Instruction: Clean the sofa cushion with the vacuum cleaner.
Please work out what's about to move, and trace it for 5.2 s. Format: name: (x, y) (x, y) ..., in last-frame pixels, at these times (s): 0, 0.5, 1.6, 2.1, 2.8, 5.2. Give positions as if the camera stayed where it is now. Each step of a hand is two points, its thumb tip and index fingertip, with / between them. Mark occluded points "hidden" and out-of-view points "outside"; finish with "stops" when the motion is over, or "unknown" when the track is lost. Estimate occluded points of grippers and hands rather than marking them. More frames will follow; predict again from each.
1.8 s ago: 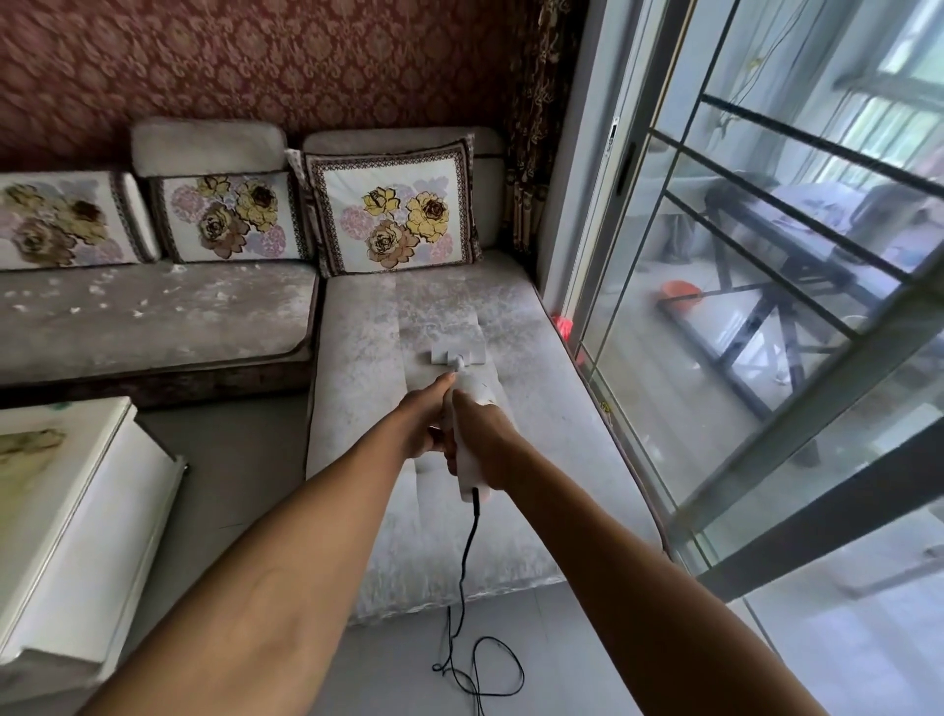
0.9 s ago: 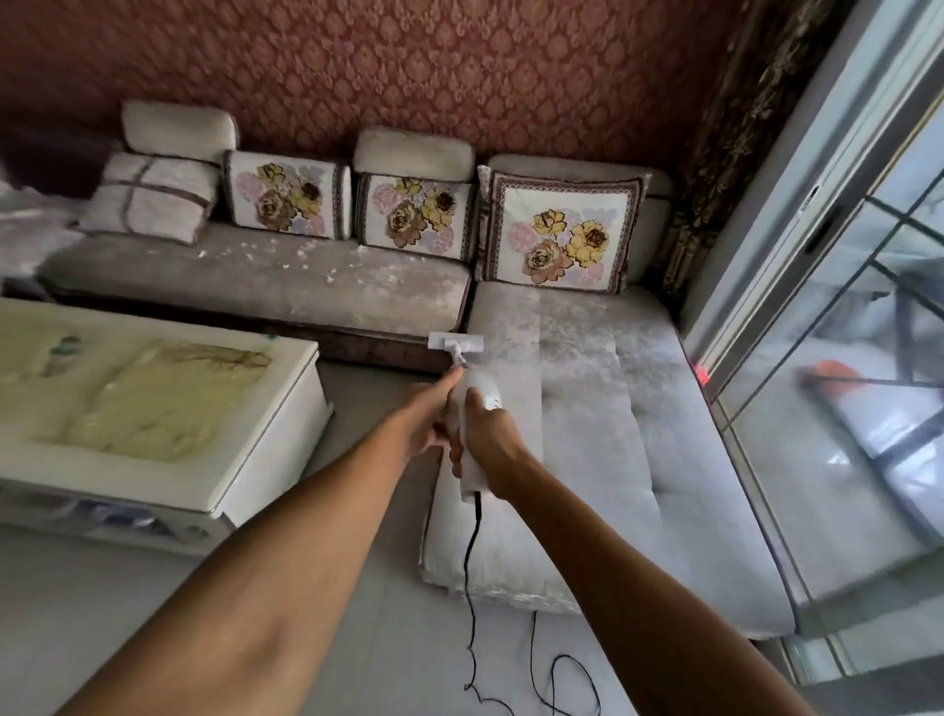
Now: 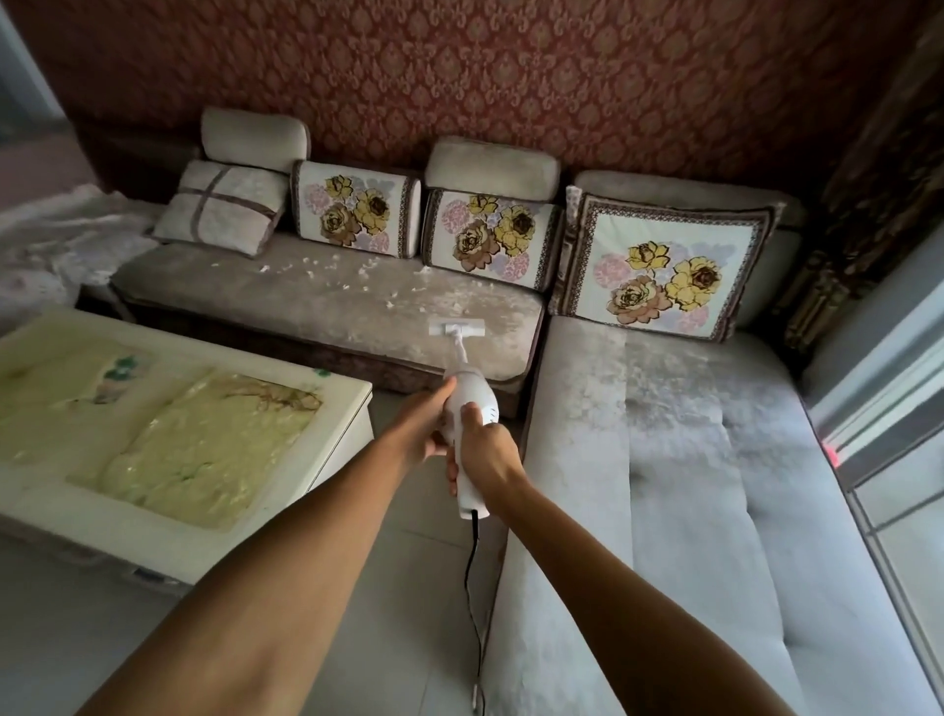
white corded handheld vacuum cleaner: (470, 399) (438, 323) (445, 251) (462, 226) (449, 231) (465, 222)
left hand: (456, 376)/(466, 401) (429, 310)/(441, 331) (437, 239)/(443, 260) (454, 215)/(458, 235) (441, 221)/(446, 242) (459, 216)/(460, 230)
right hand: (472, 410)/(447, 448) (435, 324)/(419, 353) (444, 246)/(432, 274) (461, 224)/(446, 243) (447, 228)/(431, 246) (463, 217)/(456, 232)

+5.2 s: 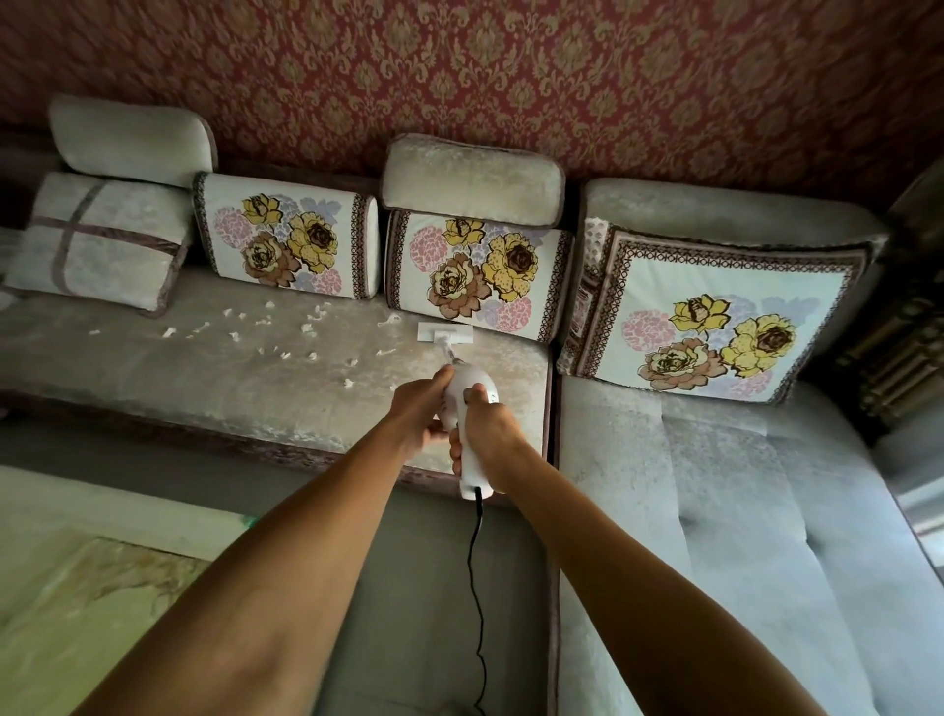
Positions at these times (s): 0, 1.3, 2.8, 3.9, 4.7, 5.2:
white corded handheld vacuum cleaner: (469, 387) (483, 404) (499, 364) (454, 576) (421, 633) (451, 595)
left hand: (455, 368)/(459, 389) (471, 387)/(474, 406) (481, 350)/(490, 370) (435, 553)/(439, 592) (404, 593)/(422, 599) (424, 561)/(445, 576)
right hand: (467, 386)/(455, 420) (490, 411)/(460, 450) (507, 366)/(484, 398) (464, 588)/(426, 633) (425, 663)/(395, 713) (444, 624)/(442, 668)

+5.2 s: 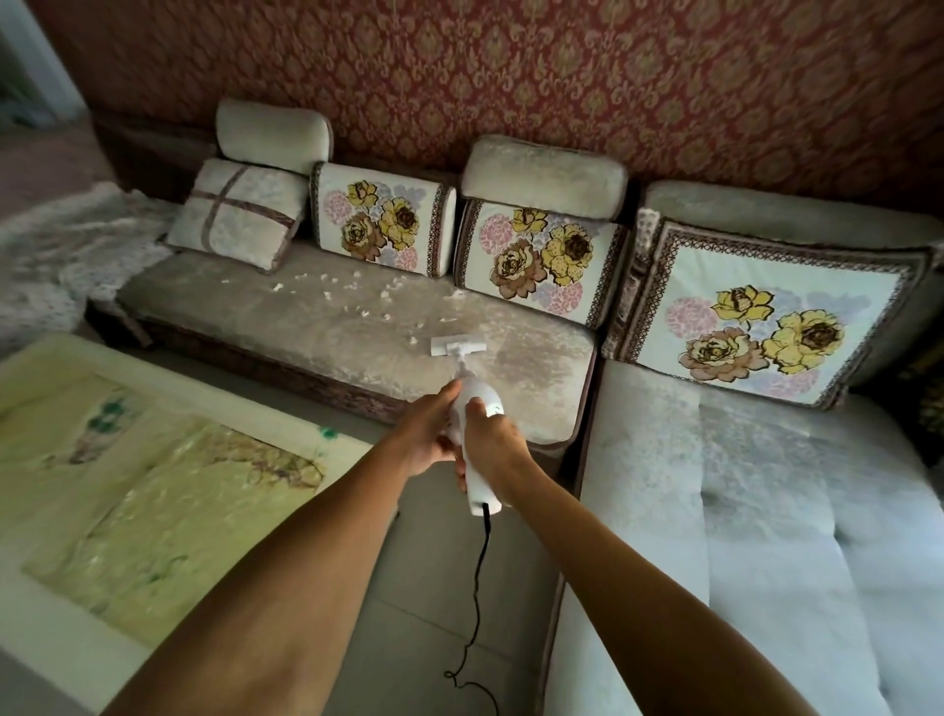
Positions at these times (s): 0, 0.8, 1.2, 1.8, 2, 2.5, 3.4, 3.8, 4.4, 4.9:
white corded handheld vacuum cleaner: (476, 400) (458, 338) (444, 312) (446, 282) (448, 267) (448, 262) (431, 314) (436, 311) (435, 288) (440, 263)
left hand: (461, 381)/(475, 403) (444, 326)/(456, 355) (434, 301)/(444, 326) (434, 272)/(442, 297) (437, 257)/(444, 279) (435, 251)/(444, 274) (415, 298)/(427, 324) (418, 303)/(432, 326) (420, 284)/(431, 308) (426, 258)/(434, 279)
right hand: (469, 402)/(464, 433) (449, 335)/(444, 364) (443, 309)/(438, 340) (443, 274)/(436, 301) (446, 261)/(438, 286) (446, 259)/(436, 283) unknown

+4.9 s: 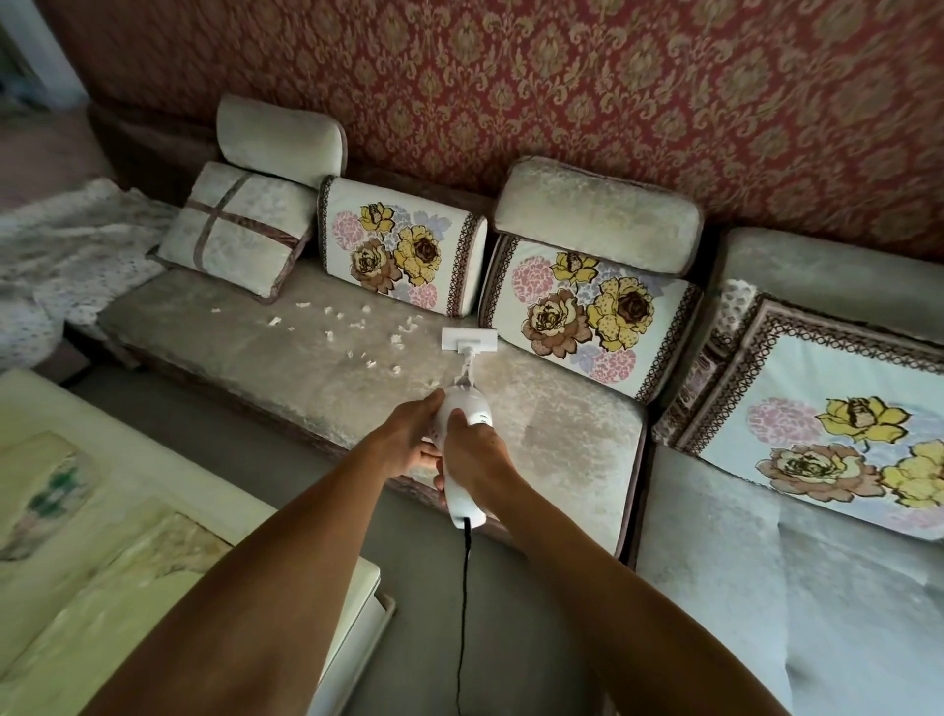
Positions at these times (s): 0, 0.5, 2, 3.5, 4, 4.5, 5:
white corded handheld vacuum cleaner: (465, 409) (451, 456) outside (361, 696) (343, 570) (377, 467) (408, 391)
left hand: (444, 395)/(454, 417) (429, 436)/(443, 462) outside (341, 668)/(365, 666) (325, 549)/(346, 559) (358, 454)/(371, 468) (390, 383)/(400, 399)
right hand: (450, 411)/(445, 441) (444, 467)/(425, 503) outside outside (317, 607)/(316, 652) (354, 504)/(363, 526) (397, 399)/(396, 433)

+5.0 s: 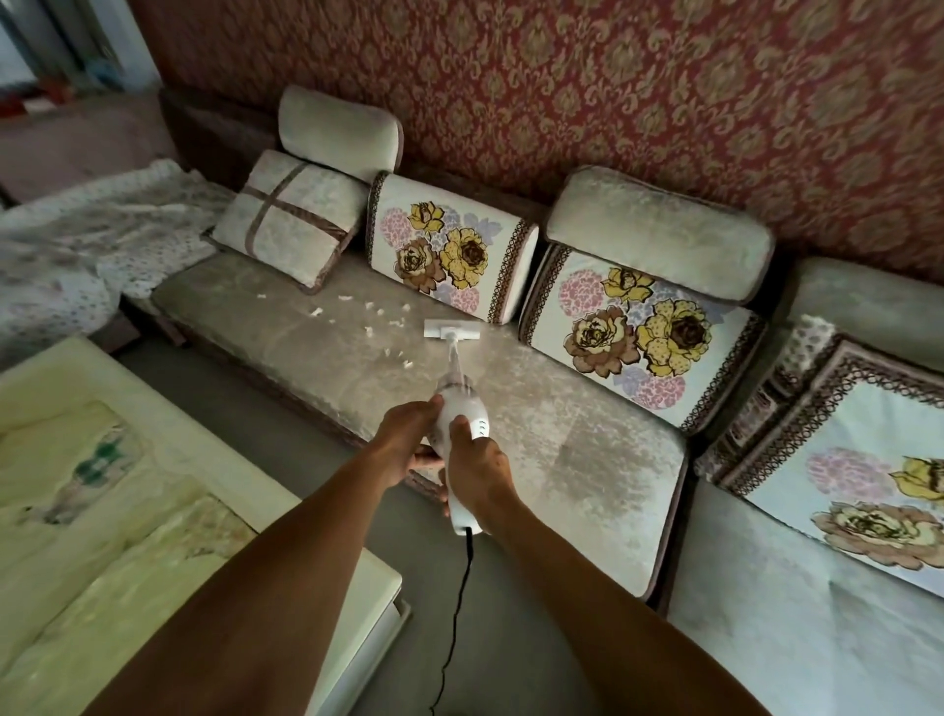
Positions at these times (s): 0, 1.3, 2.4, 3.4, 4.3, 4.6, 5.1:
white corded handheld vacuum cleaner: (462, 410) (481, 347) (441, 457) (309, 626) (380, 466) (386, 441) (347, 396)
left hand: (442, 399)/(450, 416) (467, 334)/(472, 349) (422, 440)/(435, 457) (289, 595)/(310, 606) (354, 460)/(373, 470) (359, 434)/(379, 446) (325, 390)/(342, 403)
right hand: (453, 421)/(447, 455) (484, 348)/(464, 385) (443, 467)/(418, 507) (287, 667)/(282, 708) (370, 479)/(367, 515) (382, 445)/(372, 487) (345, 401)/(336, 441)

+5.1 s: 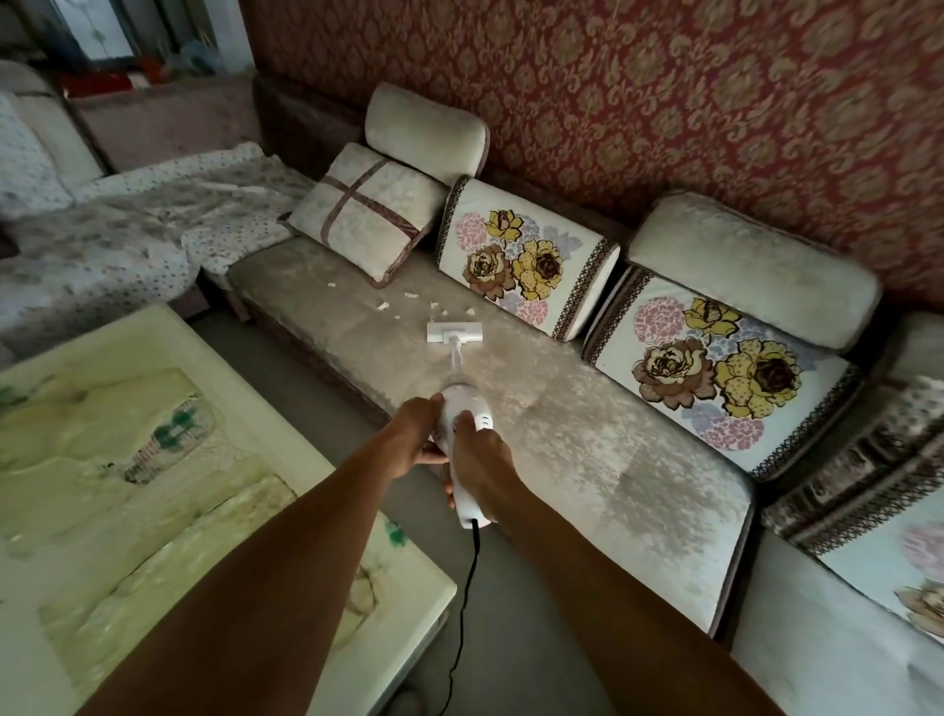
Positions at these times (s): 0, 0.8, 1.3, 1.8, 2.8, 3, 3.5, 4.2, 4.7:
white corded handheld vacuum cleaner: (465, 407) (433, 347) (444, 328) (471, 290) (439, 346) (418, 368) (387, 376) (424, 311) (449, 289)
left hand: (440, 398)/(451, 412) (412, 342)/(426, 359) (423, 322)/(437, 337) (452, 278)/(462, 297) (419, 337)/(428, 354) (396, 358)/(406, 372) (364, 369)/(376, 382) (399, 314)/(418, 325) (431, 288)/(439, 307)
right hand: (471, 415)/(454, 453) (429, 349)/(418, 385) (444, 330)/(433, 363) (473, 288)/(456, 321) (444, 346)/(424, 385) (419, 366)/(400, 410) (388, 375)/(378, 422) (425, 309)/(421, 347) (457, 284)/(447, 318)

